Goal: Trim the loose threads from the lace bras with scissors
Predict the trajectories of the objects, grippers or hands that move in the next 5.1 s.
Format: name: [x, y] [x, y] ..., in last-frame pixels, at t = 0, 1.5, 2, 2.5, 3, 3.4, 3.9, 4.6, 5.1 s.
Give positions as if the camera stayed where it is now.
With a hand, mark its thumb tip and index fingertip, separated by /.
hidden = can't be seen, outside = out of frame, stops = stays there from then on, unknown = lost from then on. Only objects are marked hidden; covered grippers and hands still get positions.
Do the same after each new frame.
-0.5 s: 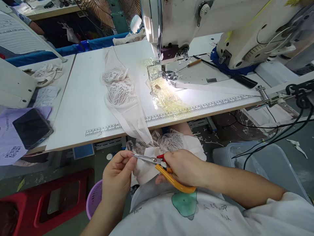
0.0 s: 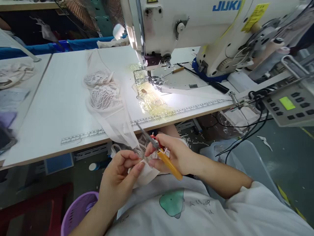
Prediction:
red and yellow handled scissors: [158, 149] [164, 163] [175, 164] [181, 137] [170, 144] [179, 141] [177, 140] [173, 106] [173, 106]
pale pink lace bra: [144, 172] [146, 173] [142, 171] [159, 163] [157, 164] [157, 163] [154, 161] [141, 162] [139, 170]
left hand: [142, 162]/[135, 160] [132, 168]/[138, 170] [126, 160]/[128, 147] [156, 150]/[159, 129] [157, 147]/[158, 142] [153, 151]/[158, 153] [152, 147]/[160, 151] [136, 147]/[141, 149] [138, 149]/[142, 160]
right hand: [149, 164]/[152, 153] [167, 171]/[167, 163] [169, 174]/[174, 166] [162, 152]/[166, 143] [156, 156]/[168, 145] [161, 150]/[165, 144] [158, 145]/[164, 141] [138, 147]/[139, 146] [137, 148]/[136, 151]

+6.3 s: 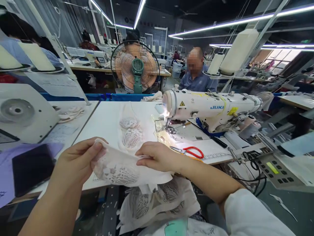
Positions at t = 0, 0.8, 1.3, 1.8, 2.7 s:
pale pink lace bra: [125, 170] [117, 146] [120, 141] [118, 140] [106, 126]
left hand: [109, 147]/[102, 145] [118, 125]/[118, 128] [117, 124]/[115, 130] [115, 125]/[114, 131] [82, 121]/[82, 116]
right hand: [135, 166]/[134, 161] [131, 141]/[131, 141] [128, 139]/[130, 140] [127, 137]/[130, 140] [120, 121]/[122, 121]

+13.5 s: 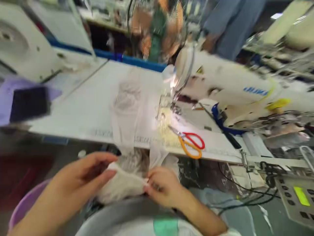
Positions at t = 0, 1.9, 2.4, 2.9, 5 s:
pale pink lace bra: [124, 185] [121, 177] [121, 178] [127, 171] [140, 192]
right hand: [142, 194]/[147, 195] [143, 191]/[138, 191] [140, 191]/[134, 190] [136, 192]/[135, 189] [169, 192]/[167, 192]

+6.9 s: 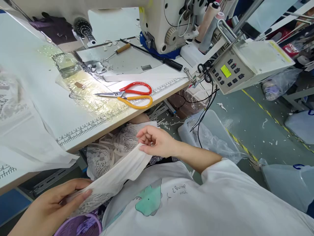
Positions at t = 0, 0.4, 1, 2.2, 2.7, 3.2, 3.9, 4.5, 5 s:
red and yellow handled scissors: [127, 96] [127, 96] [127, 96] [127, 96] [127, 96] [127, 96] [124, 99] [121, 175] [120, 176]
pale pink lace bra: [113, 180] [116, 175] [115, 187] [100, 193] [114, 187] [113, 188] [83, 208] [80, 217] [80, 221]
right hand: [139, 152]/[138, 138] [148, 141]/[146, 138] [115, 196]/[113, 186] [118, 188]/[116, 178] [111, 182]/[111, 184] [111, 176]/[113, 175] [138, 104]/[133, 102] [123, 214]/[127, 183] [119, 213]/[134, 177]

